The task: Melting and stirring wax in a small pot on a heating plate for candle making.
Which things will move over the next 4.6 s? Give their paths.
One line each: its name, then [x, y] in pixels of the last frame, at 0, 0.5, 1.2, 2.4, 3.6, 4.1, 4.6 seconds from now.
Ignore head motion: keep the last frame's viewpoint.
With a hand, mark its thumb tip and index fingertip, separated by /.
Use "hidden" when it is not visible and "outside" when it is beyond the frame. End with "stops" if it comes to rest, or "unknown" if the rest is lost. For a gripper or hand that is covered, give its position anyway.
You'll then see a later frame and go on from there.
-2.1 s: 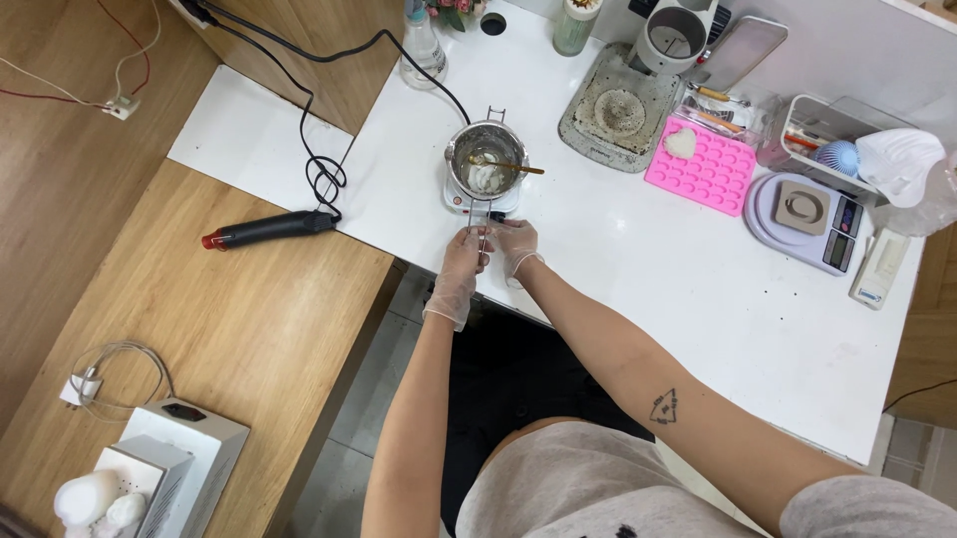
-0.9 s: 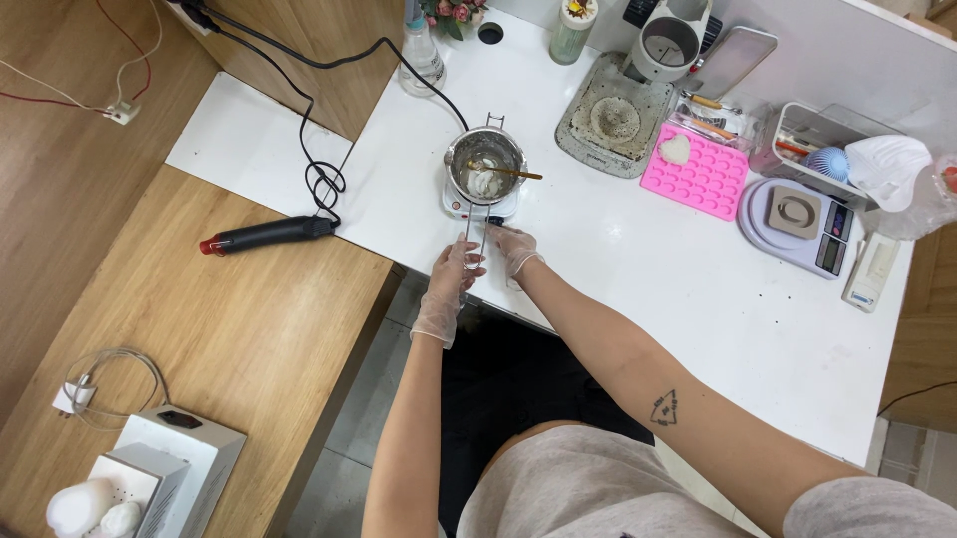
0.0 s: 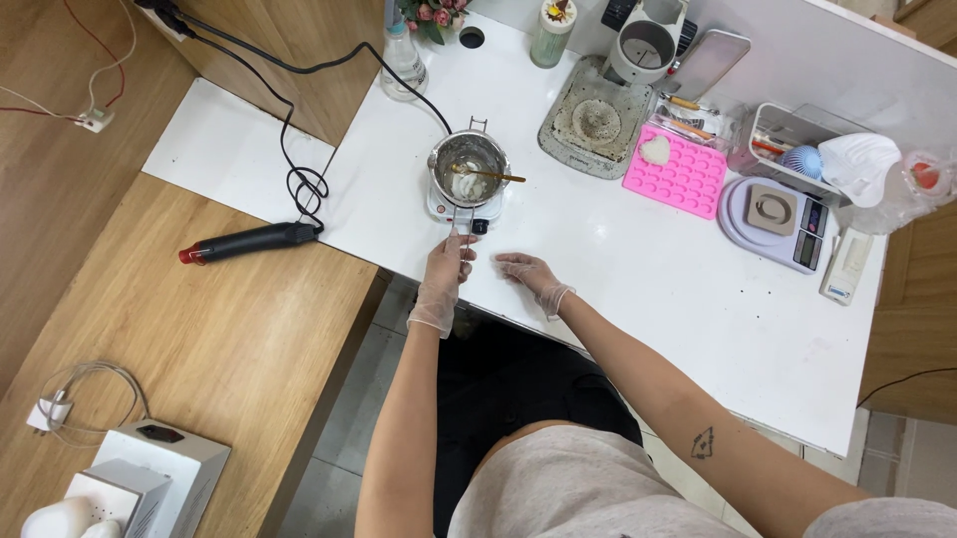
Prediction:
small steel melting pot with wire handle: [468, 169] [450, 145] [458, 148] [471, 164] hidden hidden [403, 194]
white remote control: [846, 266] [846, 266] [846, 266] [846, 266] [894, 254] [906, 299] [829, 308]
left hand: [454, 230]/[474, 242] [434, 207]/[458, 229] [439, 212]/[462, 233] [454, 229]/[478, 250] unknown
right hand: [504, 265]/[496, 258] [504, 263]/[495, 259] [503, 263]/[495, 260] [531, 271]/[525, 269] [844, 284]/[911, 279] [867, 324]/[914, 328] [877, 279]/[878, 284]

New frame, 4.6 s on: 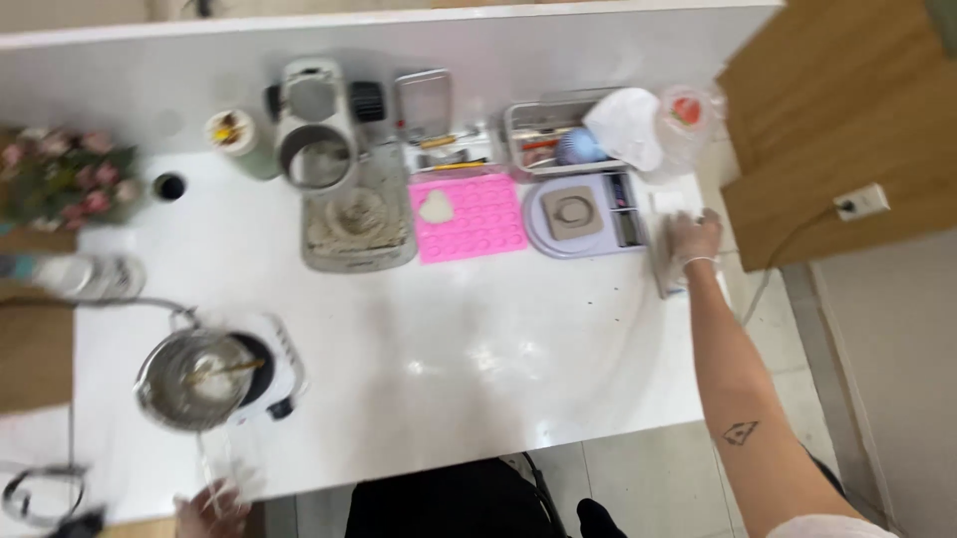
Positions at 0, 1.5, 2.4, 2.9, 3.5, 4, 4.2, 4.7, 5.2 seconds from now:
small steel melting pot with wire handle: [194, 378] [87, 414] [38, 453] [54, 437] [135, 380] [162, 363] [161, 361] [173, 354] [176, 352]
white remote control: [667, 254] [632, 253] stops
folded white tissue: [667, 199] [270, 329] [218, 384] [341, 331] [411, 332] [404, 330] [399, 332] [368, 338] [333, 360]
left hand: [174, 490]/[220, 480] [94, 509]/[161, 516] outside [68, 534]/[130, 536] [144, 464]/[197, 469] [175, 443]/[225, 450] [177, 442]/[229, 446] [165, 453]/[217, 433] [148, 484]/[183, 461]
right hand: [691, 209]/[696, 208] [281, 338]/[267, 324] [244, 389]/[208, 383] [351, 338]/[351, 337] [423, 340]/[417, 341] [416, 338]/[410, 340] [414, 340]/[408, 338] [383, 347]/[379, 345] [356, 365]/[347, 363]

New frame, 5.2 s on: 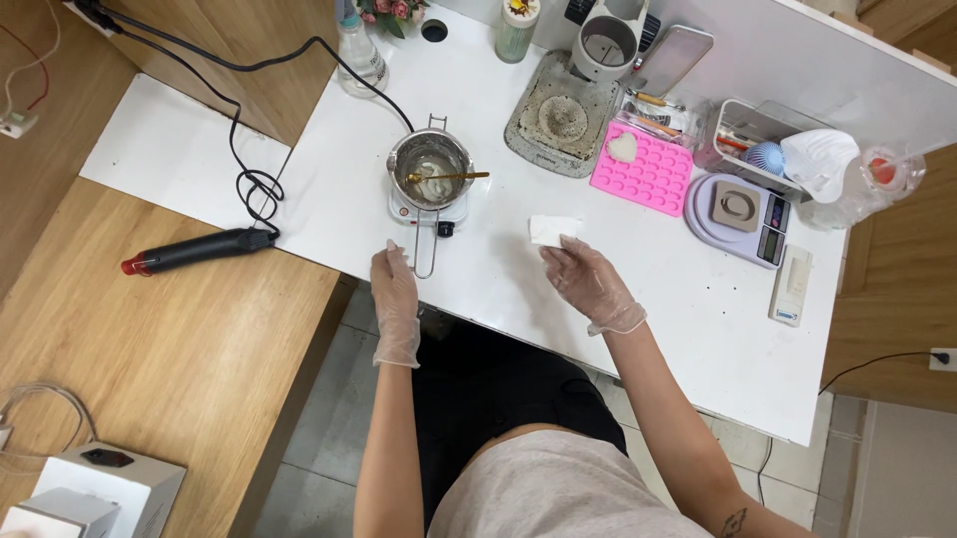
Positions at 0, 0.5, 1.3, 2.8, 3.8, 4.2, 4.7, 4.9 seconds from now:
gold stirring spoon: [450, 176] [450, 176] [450, 176] [450, 176] [450, 174] [439, 162] [430, 178] [432, 188]
folded white tissue: [555, 230] [533, 246] [792, 201] hidden hidden hidden hidden hidden
left hand: [392, 244]/[399, 249] [451, 251]/[449, 244] [399, 289]/[394, 289] [418, 258]/[410, 254] [407, 255]/[411, 261] [417, 249]/[426, 255] [424, 251]/[435, 257] [427, 249]/[439, 258]
right hand: [573, 241]/[561, 238] [552, 242]/[543, 244] [782, 204]/[789, 197] [655, 162]/[655, 159] [481, 164]/[481, 175] [451, 141]/[450, 137] [443, 169]/[439, 175] [445, 170]/[436, 187]

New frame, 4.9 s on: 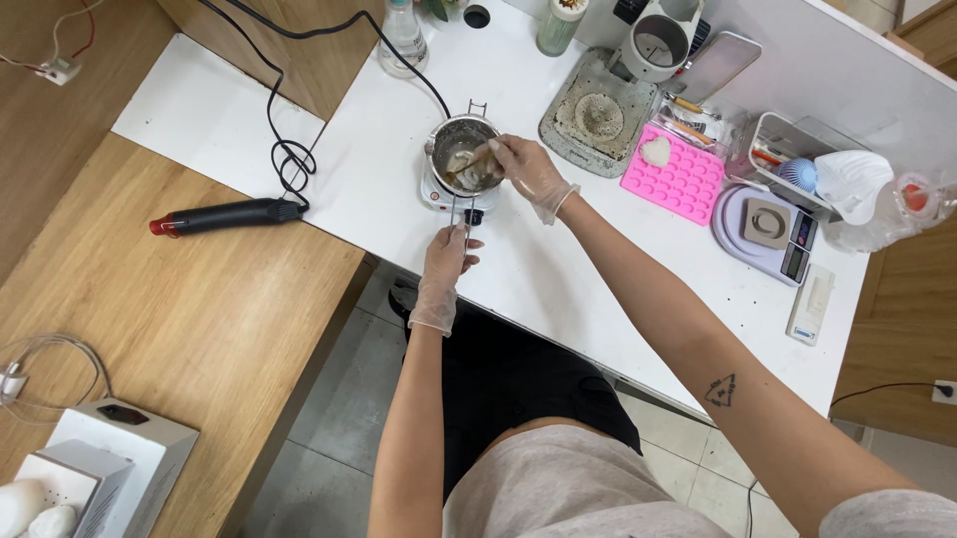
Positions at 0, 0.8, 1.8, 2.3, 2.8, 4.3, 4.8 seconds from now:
small steel melting pot with wire handle: [467, 155] [462, 135] [442, 114] [463, 145] [473, 134] hidden [517, 102]
gold stirring spoon: [473, 161] [489, 130] [498, 120] [521, 143] [529, 131] hidden hidden
left hand: [462, 223]/[472, 233] [452, 194]/[448, 227] [439, 180]/[442, 215] [451, 201]/[453, 229] [459, 190]/[453, 225] unknown
right hand: [490, 142]/[479, 160] [502, 100]/[492, 122] [495, 68]/[491, 95] [513, 102]/[507, 127] [512, 97]/[512, 98] [640, 202]/[620, 201] [617, 138]/[598, 119]

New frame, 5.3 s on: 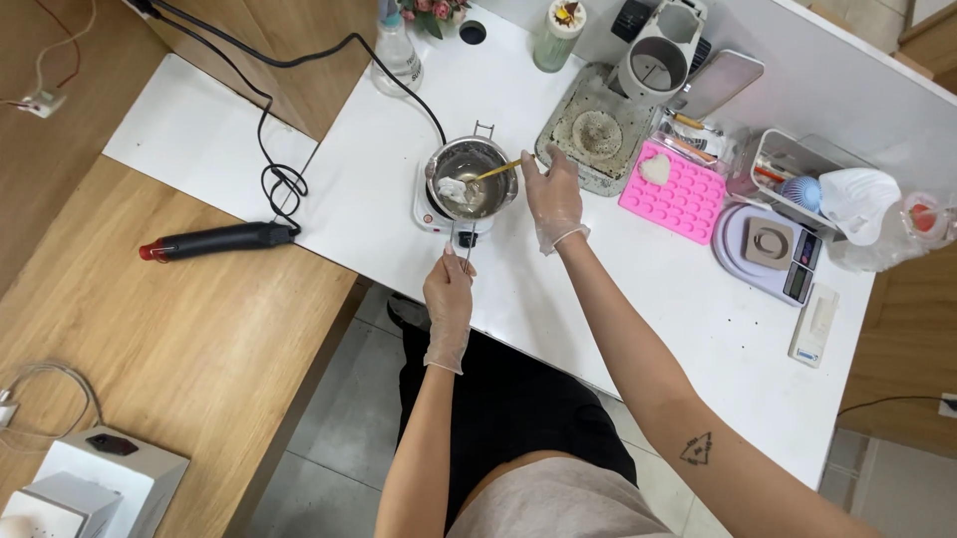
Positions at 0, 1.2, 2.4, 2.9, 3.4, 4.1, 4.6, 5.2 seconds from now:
gold stirring spoon: [495, 172] [467, 172] [488, 177] [471, 182] [473, 201] [477, 194] [481, 180] [482, 179]
left hand: [450, 245]/[469, 276] [442, 245]/[462, 270] [444, 246]/[465, 276] [444, 246]/[465, 278] [444, 248]/[465, 279] [444, 247]/[465, 279] [445, 251]/[463, 285] [444, 251]/[444, 260]
right hand: [524, 154]/[548, 146] [468, 146]/[468, 157] [501, 138]/[494, 150] [491, 149]/[482, 155] [487, 156]/[480, 164] [496, 154]/[487, 163] [498, 149]/[494, 158] [488, 151]/[487, 162]

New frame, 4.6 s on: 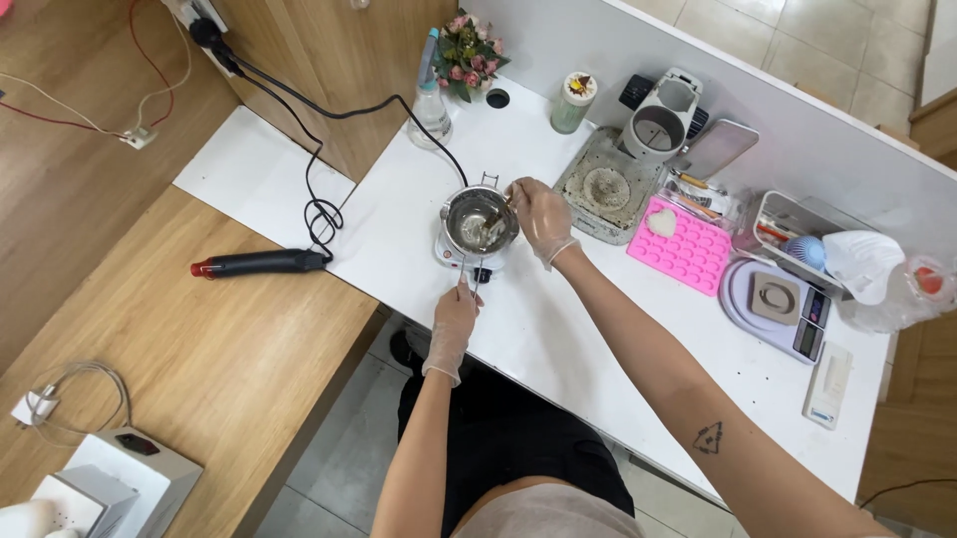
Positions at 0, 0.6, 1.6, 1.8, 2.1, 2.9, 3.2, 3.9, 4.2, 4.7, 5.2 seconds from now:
gold stirring spoon: [499, 212] [500, 214] [500, 217] [500, 217] [500, 217] [481, 216] [521, 208] [518, 234] [505, 217] [502, 214] [491, 196]
left hand: [464, 278]/[479, 310] [463, 277]/[462, 287] [469, 283]/[460, 283] [466, 284]/[458, 283] [467, 284]/[460, 283] [485, 279]/[486, 288] [485, 276]/[490, 293] [487, 276]/[489, 294] [486, 277]/[489, 296] [481, 274]/[480, 299] [474, 273]/[466, 303]
right hand: [515, 187]/[512, 195] [506, 189]/[505, 199] [519, 266]/[489, 274] [517, 262]/[490, 269] [527, 247]/[510, 255] [498, 200]/[492, 205] [542, 207]/[538, 202] [539, 258]/[535, 246] [527, 235]/[522, 224] [519, 215]/[513, 212] [511, 186]/[513, 186]

